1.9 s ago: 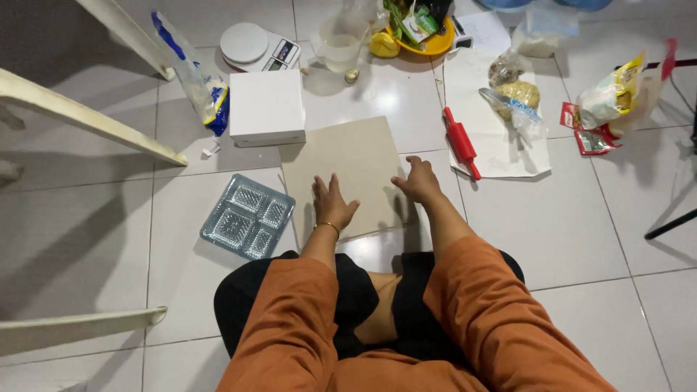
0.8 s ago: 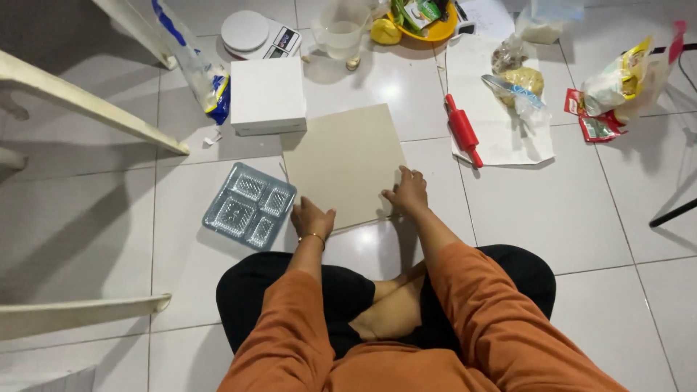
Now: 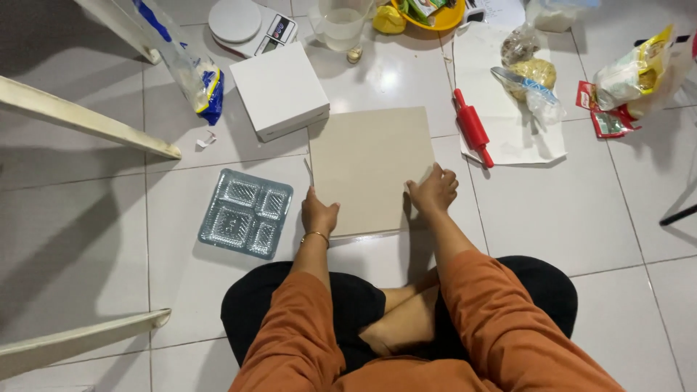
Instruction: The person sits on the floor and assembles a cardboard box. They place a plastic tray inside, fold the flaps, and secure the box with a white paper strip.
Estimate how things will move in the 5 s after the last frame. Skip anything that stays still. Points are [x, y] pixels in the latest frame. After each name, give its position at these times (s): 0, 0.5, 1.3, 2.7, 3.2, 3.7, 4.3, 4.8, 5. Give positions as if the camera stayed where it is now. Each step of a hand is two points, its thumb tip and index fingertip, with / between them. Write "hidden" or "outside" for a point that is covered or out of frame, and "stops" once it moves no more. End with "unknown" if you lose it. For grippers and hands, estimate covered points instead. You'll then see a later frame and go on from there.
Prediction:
beige cardboard box blank: [372, 171] [383, 170] [367, 171] [371, 186] [371, 185] [372, 184] [366, 176] stops
stack of flat cardboard sheets: [372, 174] [383, 174] [367, 175] [371, 190] [371, 189] [372, 188] hidden hidden hidden
white cardboard box: [280, 90] [283, 82] [258, 85] [264, 101] [250, 95] stops
left hand: [338, 205]/[312, 189] [335, 208]/[315, 186] [326, 213]/[297, 188] [344, 177]/[343, 153] [292, 142]/[293, 130] [313, 147]/[320, 123] [353, 247]/[360, 209] [356, 237]/[361, 211] [355, 231]/[361, 211]
right hand: [410, 183]/[437, 167] [328, 101]/[339, 97] [304, 113]/[309, 108] [369, 245]/[370, 193] [374, 223]/[364, 189] [367, 236]/[364, 188] [373, 233]/[372, 218] [379, 226]/[378, 213] [380, 226]/[376, 211]

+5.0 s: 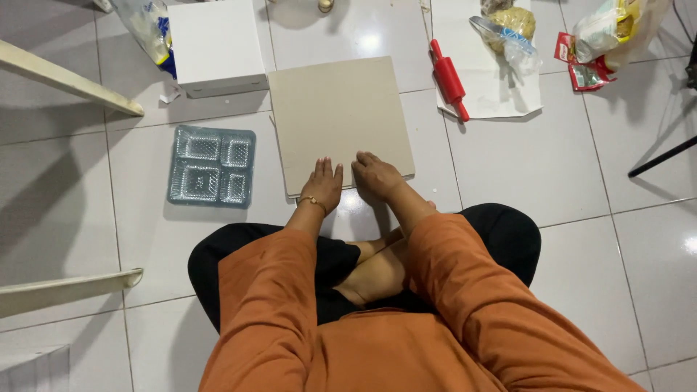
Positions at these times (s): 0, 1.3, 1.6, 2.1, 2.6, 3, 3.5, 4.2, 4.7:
beige cardboard box blank: [341, 125] [340, 118] [339, 117] [344, 123] [337, 113] [329, 109] [327, 112] stops
left hand: [333, 186]/[339, 167] [338, 175]/[335, 165] [339, 174]/[334, 164] [336, 177]/[335, 174] [332, 162]/[325, 150] [325, 160]/[316, 141] [358, 179]/[349, 151] [340, 190]/[320, 158] [345, 186]/[331, 155]
right hand: [358, 181]/[355, 167] [355, 176]/[354, 167] [356, 173]/[353, 163] [364, 173]/[362, 172] [363, 160]/[375, 125] [355, 149]/[372, 113] [352, 143]/[358, 122] [347, 174]/[360, 146] [342, 179]/[343, 151]

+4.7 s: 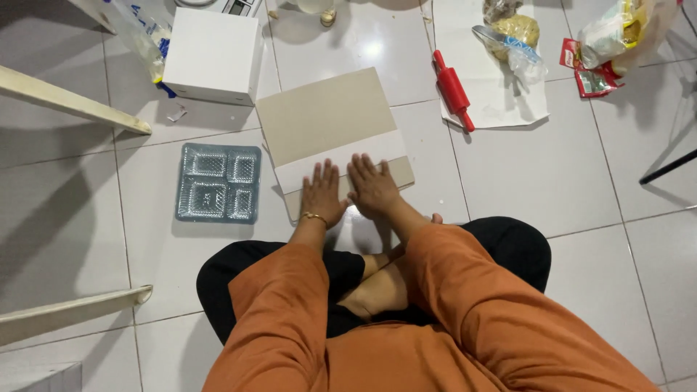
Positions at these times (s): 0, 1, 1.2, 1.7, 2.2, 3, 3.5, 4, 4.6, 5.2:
beige cardboard box blank: [329, 128] [330, 129] [331, 122] [334, 105] [379, 49] [333, 134] [337, 139] [336, 142] [328, 133] [327, 135]
left hand: [350, 200]/[336, 168] [343, 181]/[317, 155] [354, 149]/[331, 132] [364, 72]/[329, 41] [295, 66]/[310, 44] [324, 199]/[325, 159] [329, 190]/[338, 177] [331, 191]/[329, 181] [326, 175]/[309, 156] [340, 186]/[343, 165]
right hand: [347, 193]/[347, 165] [390, 153]/[401, 143] [385, 136]/[392, 134] [329, 184]/[333, 183] [401, 107]/[448, 87] [352, 168]/[348, 162] [356, 192]/[354, 178] [361, 186]/[366, 180] [357, 163]/[370, 126] [352, 157]/[355, 136]

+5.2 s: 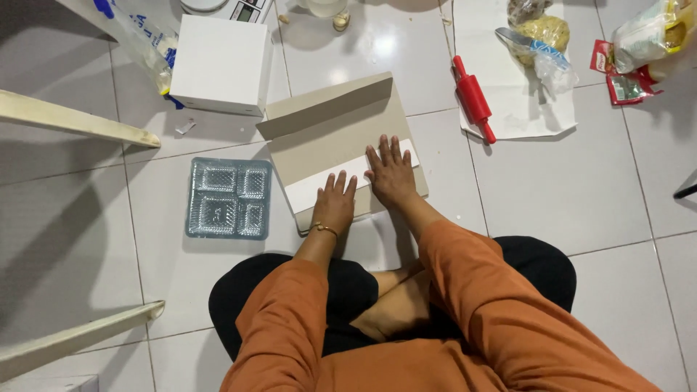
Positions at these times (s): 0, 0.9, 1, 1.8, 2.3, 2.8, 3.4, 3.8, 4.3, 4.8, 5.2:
beige cardboard box blank: [338, 147] [338, 145] [338, 146] [344, 141] [341, 136] [342, 137] [332, 126] [389, 127] [371, 93] [346, 124] [348, 123]
left hand: [351, 199]/[354, 178] [355, 226]/[338, 187] [353, 227]/[334, 188] [358, 205]/[345, 170] [351, 202]/[333, 170] [340, 193]/[316, 158] [396, 163]/[388, 106] [380, 147]/[365, 99] [310, 136]/[318, 126] [341, 186]/[349, 168] [338, 182]/[343, 175]
right hand: [364, 170]/[367, 147] [346, 212]/[352, 178] [349, 211]/[357, 177] [362, 185]/[371, 154] [363, 183]/[372, 155] [394, 175]/[413, 131] [401, 139]/[403, 136] [414, 161]/[407, 101] [413, 127]/[413, 128] [374, 181]/[374, 172] [373, 184]/[376, 176]

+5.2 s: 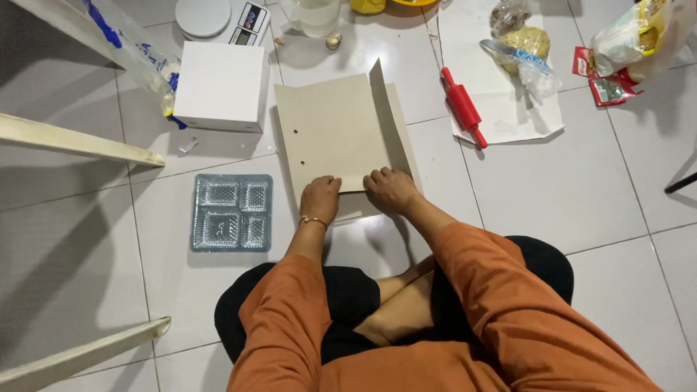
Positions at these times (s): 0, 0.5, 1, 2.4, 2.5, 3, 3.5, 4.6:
left hand: [334, 191]/[339, 184] [340, 198]/[341, 178] [355, 194]/[358, 188] [332, 197]/[334, 197] [329, 196]/[333, 199] [331, 188]/[328, 176] [331, 178]/[311, 156] [350, 199]/[349, 173]
right hand: [369, 191]/[371, 184] [370, 190]/[375, 183] [370, 193]/[377, 185] [372, 194]/[374, 189] [370, 193]/[374, 189] [364, 178]/[367, 175] [363, 173]/[366, 151] [352, 199]/[348, 170]

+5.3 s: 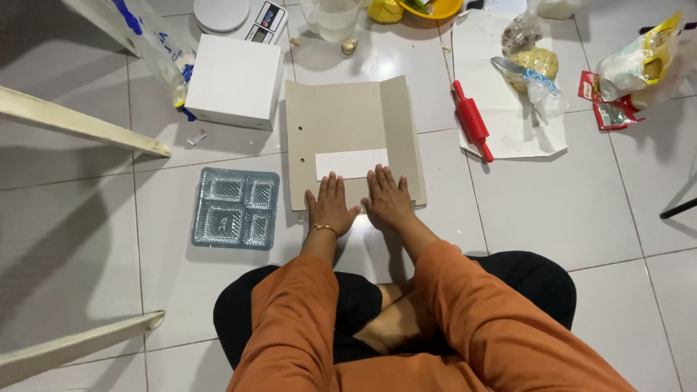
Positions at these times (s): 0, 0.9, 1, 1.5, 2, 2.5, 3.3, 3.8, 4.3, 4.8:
beige cardboard box blank: [352, 142] [350, 129] [355, 110] [413, 71] [370, 140] [362, 153] [356, 146] stops
left hand: [359, 206]/[340, 179] [372, 154]/[345, 137] [396, 134]/[354, 115] [368, 131]/[387, 125] [352, 189]/[342, 146] [348, 208]/[351, 204] [347, 185]/[327, 163] [372, 205]/[367, 185] [367, 210]/[363, 186] [357, 216]/[342, 187]
right hand: [362, 198]/[370, 174] [398, 155]/[402, 151] [397, 162]/[396, 157] [412, 118]/[487, 82] [373, 175]/[376, 177] [378, 205]/[381, 198] [381, 182]/[387, 161] [376, 180]/[389, 158] [368, 209]/[368, 182] [365, 204]/[380, 175]

